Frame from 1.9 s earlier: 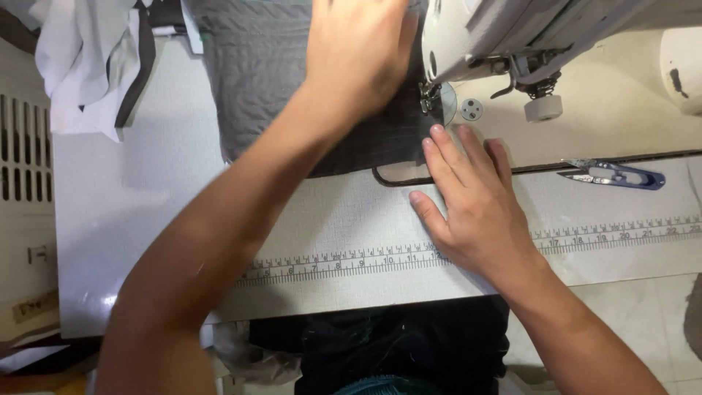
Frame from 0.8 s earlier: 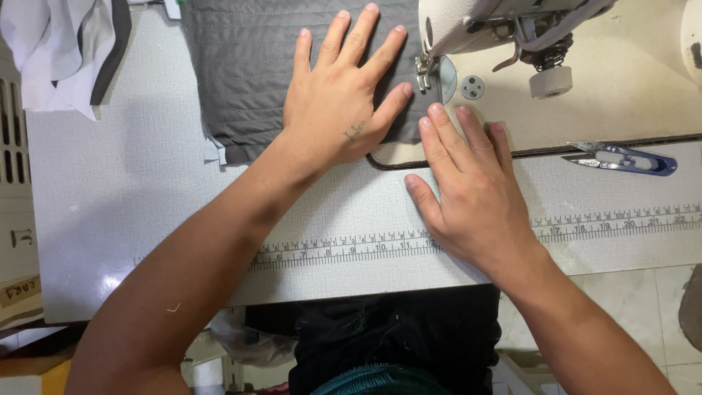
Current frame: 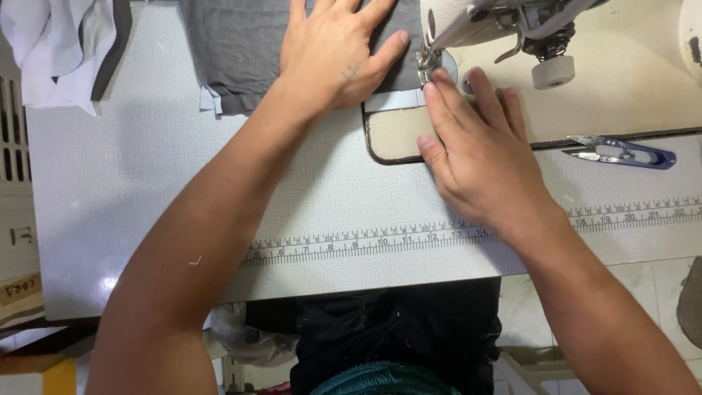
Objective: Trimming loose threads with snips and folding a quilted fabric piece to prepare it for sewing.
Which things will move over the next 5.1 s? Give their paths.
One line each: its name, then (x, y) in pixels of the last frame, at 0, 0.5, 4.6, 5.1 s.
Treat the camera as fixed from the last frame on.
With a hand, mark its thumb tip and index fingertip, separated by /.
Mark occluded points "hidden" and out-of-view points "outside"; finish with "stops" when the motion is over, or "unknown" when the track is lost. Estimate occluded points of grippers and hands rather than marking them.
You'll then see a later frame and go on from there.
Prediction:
dark gray quilted fabric piece: (283, 27) (283, 14) (210, 146) (184, 149)
blue thread snips: (622, 153) (622, 153) (622, 153) (496, 152)
left hand: (407, 35)/outside (423, 18)/outside (223, 42)/(205, 65) (198, 49)/(128, 43)
right hand: (423, 141)/(430, 87) (486, 112)/(489, 67) unknown

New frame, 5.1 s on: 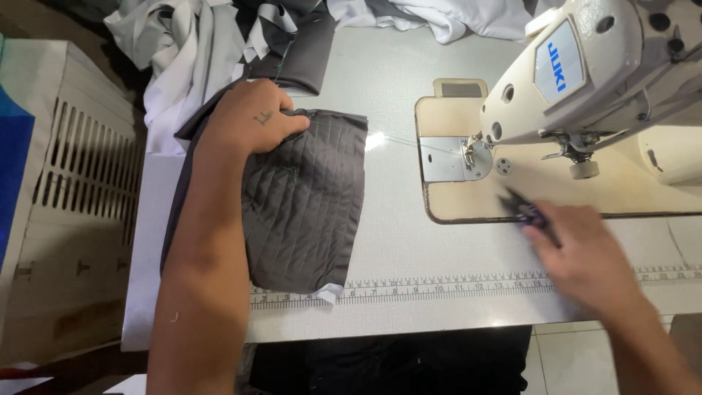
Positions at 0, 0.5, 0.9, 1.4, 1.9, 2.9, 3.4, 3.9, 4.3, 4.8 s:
dark gray quilted fabric piece: (280, 197) (278, 198) (280, 198) (280, 197) (281, 197) (414, 294) (443, 290) (444, 287) (450, 288) (428, 313)
blue thread snips: (532, 217) (422, 163) (421, 162) (421, 160) (422, 162) (608, 226) (597, 201) (611, 211) stops
left hand: (304, 122)/(266, 115) (304, 115)/(274, 132) (306, 115)/(275, 134) (305, 116)/(277, 134) (306, 118)/(275, 133) (485, 314)/(487, 248) (506, 285)/(497, 218) (496, 218)/(492, 200) (509, 212)/(508, 210) (481, 212)/(467, 219)
right hand: (528, 230)/(524, 212) (421, 173)/(429, 151) (422, 169)/(427, 150) (422, 169)/(428, 148) (423, 170)/(426, 149) (543, 259)/(538, 221) (594, 215)/(589, 191) (507, 273)/(522, 248) (525, 318)/(533, 307) (501, 368)/(490, 374)

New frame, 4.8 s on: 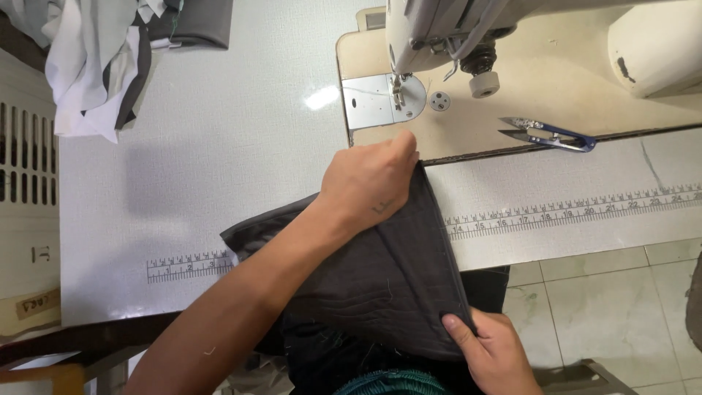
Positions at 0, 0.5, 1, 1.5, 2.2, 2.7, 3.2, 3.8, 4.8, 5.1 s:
dark gray quilted fabric piece: (367, 269) (373, 238) (370, 239) (365, 238) (362, 237) (362, 233) (350, 217) (347, 210) (339, 202) (338, 206)
blue thread snips: (547, 135) (547, 135) (497, 167) (446, 165) (475, 156) (558, 103) stops
loose green thread strand: hidden (417, 158) (414, 158) (411, 156) (364, 112) (261, 110) stops
left hand: (410, 156)/(396, 165) (405, 159)/(408, 158) (400, 146)/(396, 150) (401, 145)/(398, 148) (361, 109)/(360, 123) (429, 238)/(420, 171) (411, 170)/(392, 94) (401, 160)/(373, 86) (403, 266)/(376, 198) (402, 268)/(373, 200)
right hand: (448, 319)/(441, 326) (563, 159)/(566, 120) (500, 176)/(495, 154) (444, 180)/(453, 162) (469, 162)/(471, 149) (518, 126)/(522, 91) (428, 144)/(420, 107) (423, 138)/(416, 98) (419, 279)/(420, 216) (422, 290)/(425, 232)

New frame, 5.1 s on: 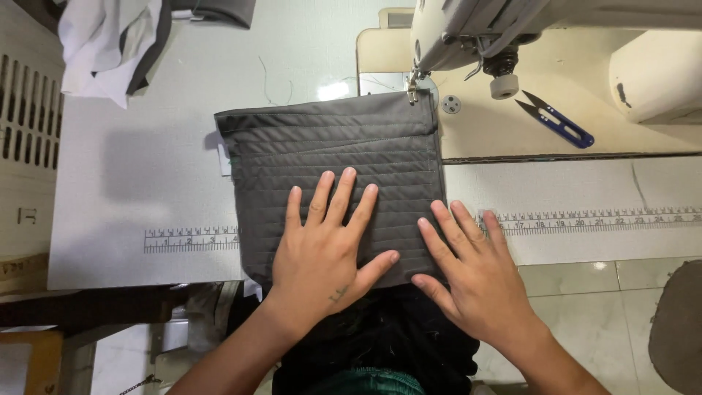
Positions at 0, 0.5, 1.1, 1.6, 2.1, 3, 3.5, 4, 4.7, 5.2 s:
dark gray quilted fabric piece: (338, 192) (337, 193) (338, 179) (338, 142) (337, 112) (340, 83) (340, 67) (311, 28) (206, 165) (206, 181)
blue thread snips: (555, 120) (555, 120) (555, 120) (555, 120) (555, 120) (555, 120) (555, 120) (555, 120) (511, 147) (340, 115)
left hand: (397, 254)/(375, 187) (395, 255)/(373, 188) (392, 239)/(371, 172) (386, 204)/(366, 136) (382, 169)/(364, 103) (384, 113)/(364, 57) unknown
right hand: (413, 279)/(421, 223) (418, 279)/(424, 231) (426, 262)/(427, 220) (423, 227)/(422, 188) (424, 200)/(422, 162) (432, 146)/(428, 108) (435, 117)/(431, 98) (445, 98)/(485, 143) (503, 156)/(514, 135) (338, 130)/(345, 97)

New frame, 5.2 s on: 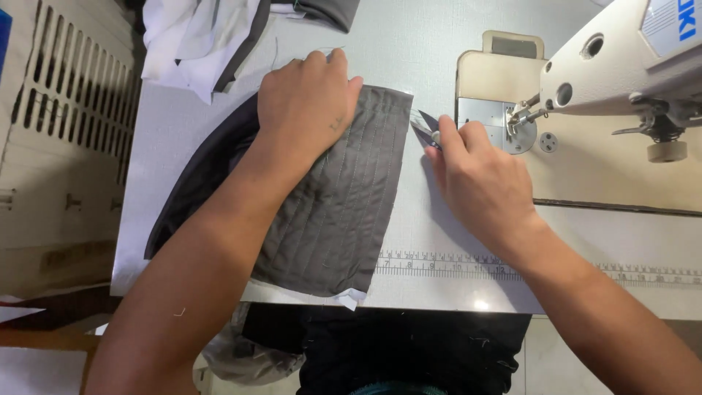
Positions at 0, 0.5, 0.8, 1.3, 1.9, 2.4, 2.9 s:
dark gray quilted fabric piece: (291, 192) (292, 189) (292, 186) (294, 181) (295, 181) (294, 173) (312, 177)
blue thread snips: (437, 138) (437, 144) (436, 134) (440, 143) (439, 130) (457, 182) (581, 228)
left hand: (357, 80)/(329, 84) (359, 79)/(328, 86) (358, 78)/(328, 89) (358, 78)/(327, 88) (358, 77)/(327, 90) (337, 66)/(317, 54) (579, 131)/(571, 117)
right hand: (432, 153)/(446, 121) (430, 152)/(438, 133) (426, 147)/(438, 118) (433, 155)/(445, 130) (430, 140)/(440, 122) (455, 191)/(455, 167) (563, 234)/(569, 207)

